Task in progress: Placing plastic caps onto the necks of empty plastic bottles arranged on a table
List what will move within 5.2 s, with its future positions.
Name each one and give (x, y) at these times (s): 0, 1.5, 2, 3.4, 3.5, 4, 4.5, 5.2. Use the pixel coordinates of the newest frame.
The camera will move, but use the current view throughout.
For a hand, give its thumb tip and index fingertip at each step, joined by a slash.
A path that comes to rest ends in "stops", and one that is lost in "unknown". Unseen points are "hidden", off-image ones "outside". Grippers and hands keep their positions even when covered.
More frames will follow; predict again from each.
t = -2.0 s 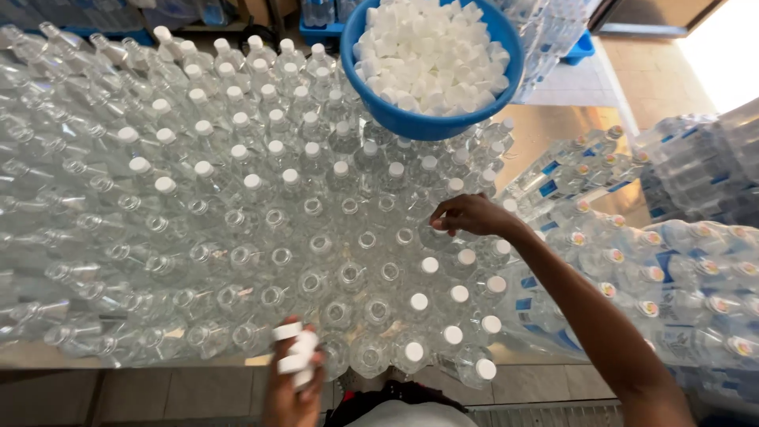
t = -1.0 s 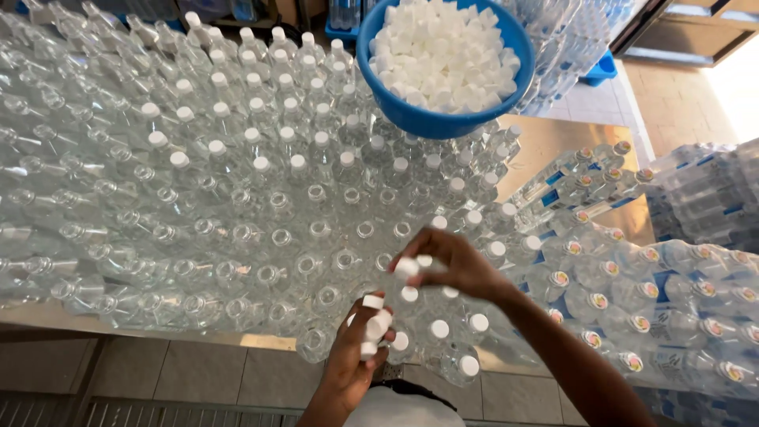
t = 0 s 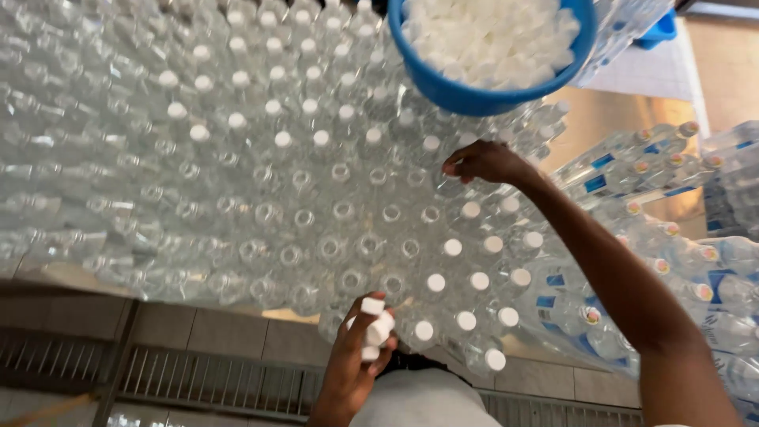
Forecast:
handful of white caps: (376, 327) (323, 350) (335, 341) (272, 379) (271, 374) (261, 365) (306, 365) (325, 351)
white bottle cap: hidden hidden hidden (298, 394) (303, 388) (383, 330) stops
left hand: (375, 310)/(382, 300) (317, 323)/(325, 308) (340, 313)/(357, 307) (293, 378)/(316, 365) (291, 370)/(312, 360) (277, 361)/(308, 326) (329, 357)/(335, 354) (354, 340)/(344, 347)
right hand: (453, 171)/(447, 167) (420, 214)/(420, 213) (348, 354)/(331, 318) (284, 396)/(294, 381) (295, 394)/(301, 375) (375, 334)/(377, 319) (384, 327)/(376, 323) (396, 314)/(390, 287)

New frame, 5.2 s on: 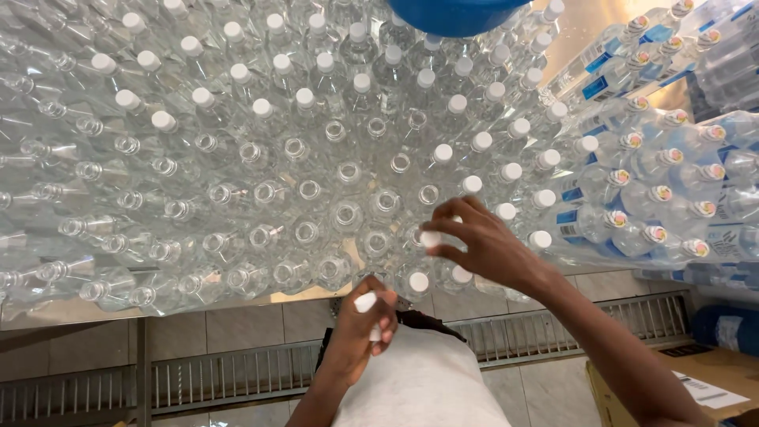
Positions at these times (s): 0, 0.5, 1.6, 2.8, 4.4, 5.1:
handful of white caps: (370, 313) (350, 326) (363, 306) (354, 302) (353, 306) hidden
white bottle cap: (429, 240) (414, 234) (426, 231) stops
white bottle cap: hidden hidden hidden (369, 275) (401, 161) (401, 161)
white bottle cap: hidden hidden hidden hidden (360, 276) (416, 116)
left hand: (398, 295)/(388, 305) (349, 292)/(363, 293) (369, 270)/(375, 282) (353, 265)/(374, 246) (345, 265)/(377, 270) (302, 315)/(310, 298)
right hand: (431, 261)/(418, 236) (411, 237)/(410, 232) (425, 204)/(420, 188) (370, 281)/(357, 256) (362, 295)/(346, 270) (404, 122)/(410, 115)

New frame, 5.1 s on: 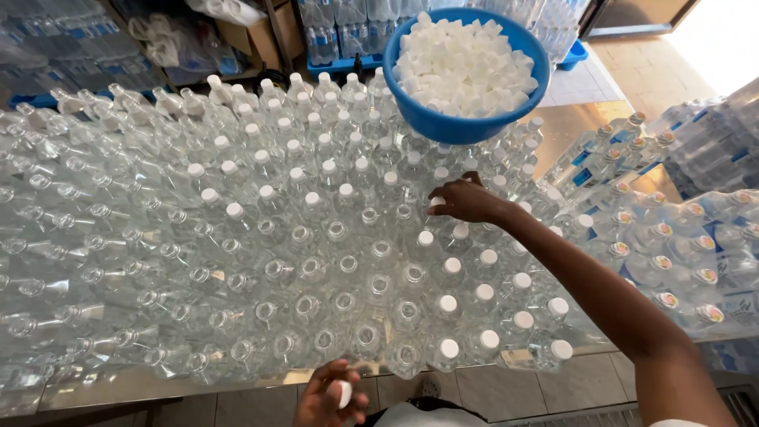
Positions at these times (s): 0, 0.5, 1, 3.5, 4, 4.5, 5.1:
handful of white caps: hidden hidden hidden hidden (433, 34) (417, 45) (347, 417)
white bottle cap: (343, 393) (303, 390) (260, 387) (405, 212) stops
right hand: (427, 208)/(431, 202) (438, 205)/(434, 201) (368, 297)/(352, 273) unknown

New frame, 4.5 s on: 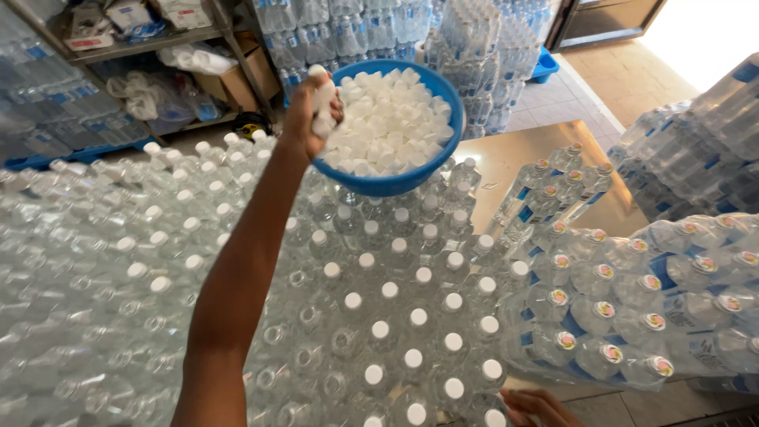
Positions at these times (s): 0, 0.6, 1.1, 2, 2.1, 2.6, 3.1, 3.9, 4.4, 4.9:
handful of white caps: (323, 104) outside outside outside outside outside outside outside outside outside
white bottle cap: hidden hidden hidden hidden hidden hidden outside (341, 371) (330, 381) (330, 381)
white bottle cap: hidden hidden hidden hidden hidden hidden hidden hidden outside (334, 341)
left hand: (328, 81)/(327, 79) outside outside outside outside outside outside outside outside outside

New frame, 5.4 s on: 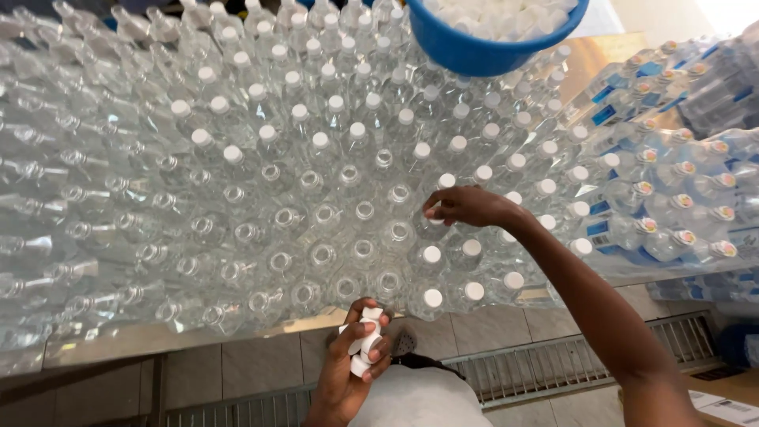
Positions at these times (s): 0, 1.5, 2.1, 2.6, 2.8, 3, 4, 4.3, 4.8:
handful of white caps: (365, 340) (326, 350) (298, 359) (301, 369) (303, 380) (305, 407) (367, 337) (367, 319) (357, 312)
white bottle cap: hidden (403, 295) (386, 277) stops
left hand: (374, 328)/(373, 310) (345, 339)/(342, 320) (315, 346)/(320, 327) (322, 362)/(333, 346) (324, 369)/(337, 366) (310, 382)/(348, 407) (365, 313)/(374, 301) (369, 298)/(381, 289) (359, 286)/(370, 283)
right hand: (429, 214)/(426, 214) (403, 310)/(391, 283) (385, 282)/(384, 275) (388, 279)/(381, 276) (353, 292)/(345, 281) (305, 386)/(285, 375) (394, 234)/(390, 232) (396, 230)/(393, 232) (369, 292)/(354, 263)

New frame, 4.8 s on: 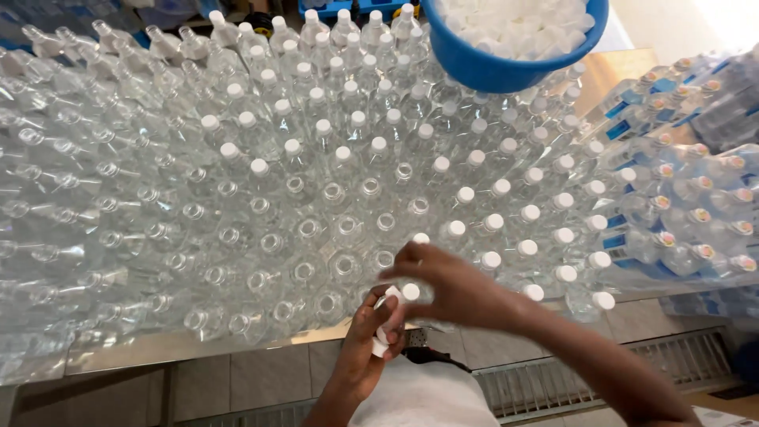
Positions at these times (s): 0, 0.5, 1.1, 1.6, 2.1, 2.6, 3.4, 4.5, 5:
handful of white caps: (384, 323) (367, 325) (363, 326) (376, 296) (373, 301) (356, 341) (353, 337) (372, 345) (338, 369)
white bottle cap: hidden (417, 217) (419, 202) stops
white bottle cap: hidden hidden hidden hidden hidden hidden hidden (379, 327) (378, 300)
left hand: (386, 298)/(395, 294) (377, 304)/(389, 287) (369, 296)/(395, 283) (398, 289)/(387, 282) (408, 293)/(398, 264) (359, 311)/(362, 292) (344, 301)/(352, 321) (369, 320)/(394, 333) (328, 326)/(343, 345)
right hand: (396, 303)/(380, 275) (415, 230)/(405, 214) (415, 205)/(415, 202) (418, 202)/(415, 203) (391, 291)/(386, 276) (399, 169)/(398, 164) (406, 174)/(411, 173) (397, 310)/(383, 284) (371, 311)/(368, 291)

